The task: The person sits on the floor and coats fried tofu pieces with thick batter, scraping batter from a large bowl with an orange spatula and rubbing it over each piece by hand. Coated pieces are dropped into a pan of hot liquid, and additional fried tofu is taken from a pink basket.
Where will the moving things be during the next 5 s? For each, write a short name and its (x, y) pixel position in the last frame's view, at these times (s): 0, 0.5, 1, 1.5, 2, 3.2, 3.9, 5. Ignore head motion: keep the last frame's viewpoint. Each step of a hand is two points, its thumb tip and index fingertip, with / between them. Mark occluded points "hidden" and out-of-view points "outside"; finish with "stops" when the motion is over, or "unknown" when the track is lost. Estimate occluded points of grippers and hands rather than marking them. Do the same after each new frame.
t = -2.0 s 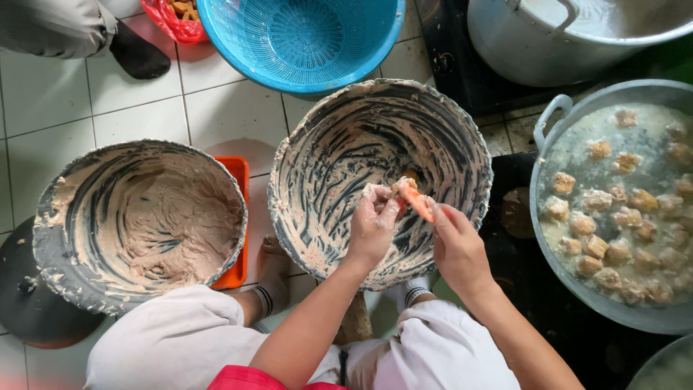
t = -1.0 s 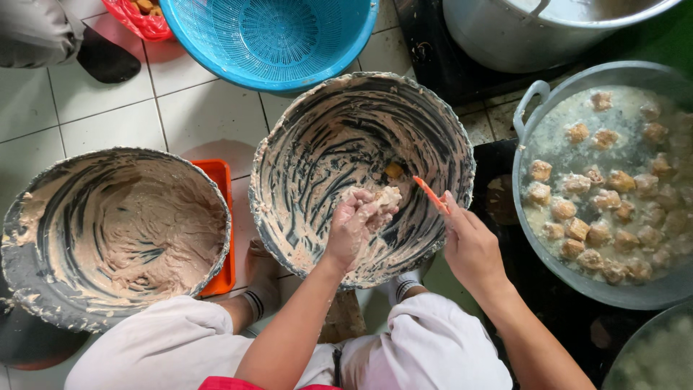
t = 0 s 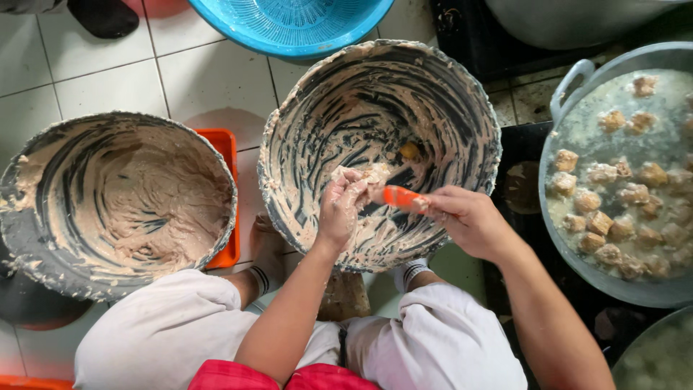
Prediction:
orange spatula: (409, 200) (458, 201) (510, 213) (556, 244) (434, 201) (400, 213) (432, 170) (462, 186)
fried tofu piece: (375, 175) (395, 180) (456, 175) hidden hidden hidden hidden hidden
fried tofu piece: (409, 152) (409, 152) (409, 152) (398, 152) (385, 153) (355, 180) (398, 180) (420, 201)
left hand: (361, 183)/(363, 181) (374, 181)/(378, 181) (459, 166)/(463, 164) (423, 152)/(412, 144) (401, 159)/(386, 146) (352, 177)/(344, 181) (399, 180)/(399, 185) (407, 196)/(404, 185)
right hand: (429, 213)/(417, 201) (479, 215)/(462, 196) (498, 229)/(508, 211) (540, 265)/(543, 262) (459, 221)/(450, 208) (417, 218)/(409, 214) (427, 190)/(431, 180) (478, 210)/(472, 187)

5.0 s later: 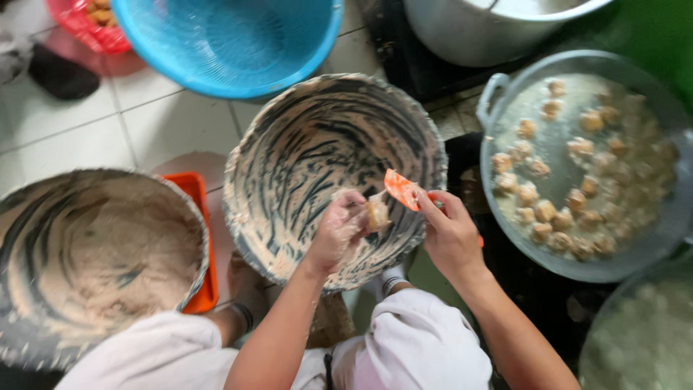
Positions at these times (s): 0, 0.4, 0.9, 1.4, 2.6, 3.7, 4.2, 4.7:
orange spatula: (409, 194) (488, 229) (499, 248) (479, 245) (492, 259) hidden hidden hidden
fried tofu piece: (377, 213) (419, 176) hidden hidden hidden hidden hidden hidden
left hand: (364, 210)/(360, 201) (415, 183)/(413, 179) (383, 190)/(375, 164) (180, 86)/(140, 55) (181, 79)/(106, 56) outside outside outside
right hand: (427, 214)/(417, 194) (474, 246)/(467, 238) (480, 259)/(473, 259) (468, 264)/(461, 260) (477, 275)/(473, 267) unknown

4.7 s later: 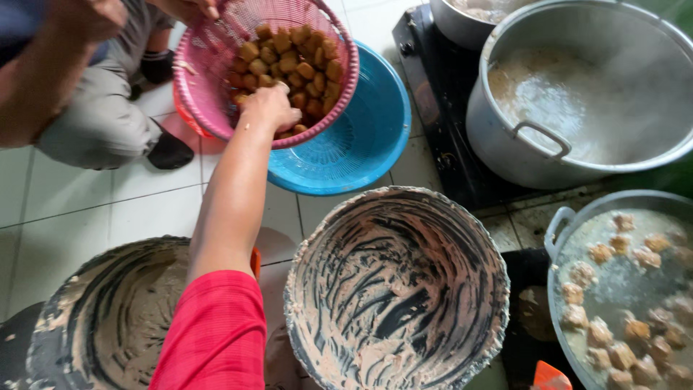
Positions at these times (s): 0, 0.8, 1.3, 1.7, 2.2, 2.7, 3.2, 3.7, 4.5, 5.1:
orange spatula: hidden (554, 371) (430, 324) (381, 352) (381, 363) (435, 300) (471, 308) (477, 337) (493, 331) (528, 350)
fried tofu piece: hidden (396, 227) (378, 293) (360, 290) (356, 285) (389, 293) (424, 302) (426, 309) (430, 311) (444, 306)
left hand: (290, 111)/(284, 90) (397, 245)/(396, 237) (386, 305)/(381, 288) (376, 302)/(370, 283) (357, 292)/(357, 287) (416, 316)/(411, 319) (433, 312)/(429, 311) (432, 306)/(436, 307) (432, 318)/(429, 313) (456, 315)/(453, 309)

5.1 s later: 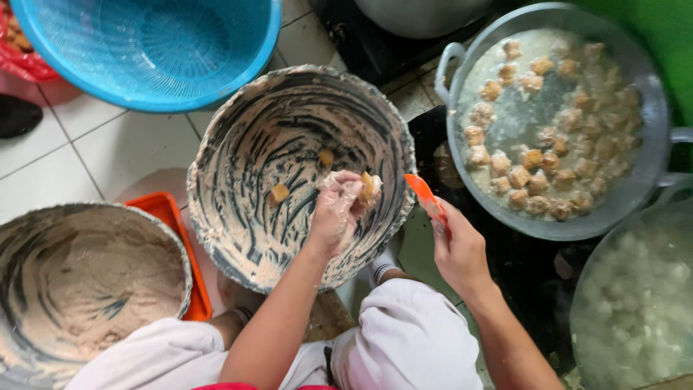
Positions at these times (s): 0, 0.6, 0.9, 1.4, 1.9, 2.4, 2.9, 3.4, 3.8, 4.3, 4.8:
orange spatula: (424, 195) (310, 253) (319, 250) (369, 201) (412, 227) (367, 198) (324, 179) (299, 250) (335, 221) (358, 194) (385, 183)
fried tofu piece: (368, 187) (304, 199) (304, 195) (335, 194) (498, 138) (526, 135) stops
fried tofu piece: (279, 192) (279, 192) (279, 192) (279, 192) (279, 192) (269, 191) (257, 191) (256, 208) (282, 196) (323, 196) (323, 197)
left hand: (358, 187)/(355, 182) (280, 202)/(286, 203) (274, 197)/(285, 196) (304, 188)/(309, 190) (457, 134)/(451, 100) (282, 186)/(284, 185) (268, 189)/(250, 186) (255, 211)/(250, 212) (279, 198)/(284, 202) (314, 192)/(321, 195) (308, 194)/(310, 187)
right hand: (433, 221)/(432, 200) (325, 248)/(328, 246) (338, 245)/(326, 243) (400, 212)/(377, 198) (432, 245)/(421, 225) (391, 211)/(386, 203) (324, 179)/(339, 177) (299, 250)/(305, 245) (349, 222)/(339, 219) (386, 211)/(363, 194) (401, 206)/(393, 189)

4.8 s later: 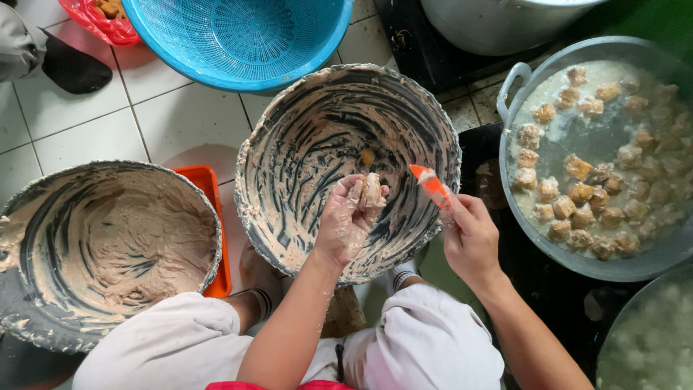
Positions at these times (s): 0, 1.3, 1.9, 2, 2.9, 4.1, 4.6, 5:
orange spatula: (434, 187) (448, 225) (390, 188) (376, 190) (333, 252) (401, 174) (410, 176) (416, 196)
fried tofu piece: (367, 156) hidden (334, 164) (322, 167) (303, 181) (378, 193) (391, 199) (382, 180)
left hand: (356, 186)/(359, 180) (383, 148)/(382, 133) (347, 163)/(324, 165) (333, 163)/(312, 167) (302, 188)/(299, 178) (381, 197)/(370, 186) (382, 199)/(374, 196) (388, 190)/(380, 188)
right hand: (446, 213)/(442, 195) (461, 248)/(459, 227) (411, 200)/(406, 190) (395, 192)/(393, 185) (347, 240)/(344, 238) (391, 199)/(402, 174) (399, 201)/(412, 181) (422, 213)/(428, 201)

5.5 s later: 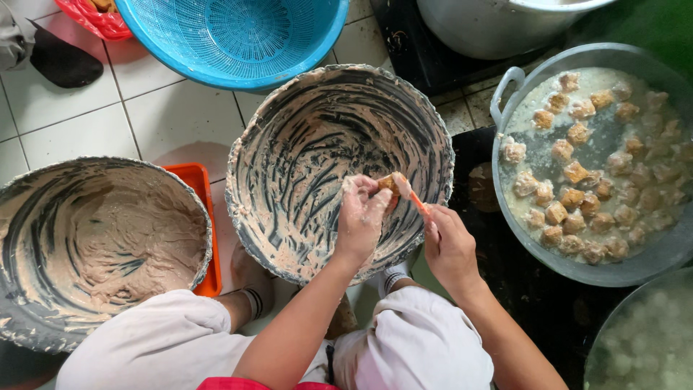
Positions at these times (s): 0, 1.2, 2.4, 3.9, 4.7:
orange spatula: (415, 198) (428, 201) (394, 190) (368, 195) (423, 207)
fried tofu piece: (389, 187) (393, 196) (331, 192) (345, 189) (373, 194)
left hand: (388, 193)/(382, 184) (401, 204)/(387, 193) (332, 193)/(318, 189) (337, 192)/(336, 195) (363, 193)/(359, 195)
right hand: (428, 222)/(427, 209) (444, 224)/(440, 207) (419, 208)/(406, 194) (393, 214)/(385, 200) (447, 225)/(428, 208)

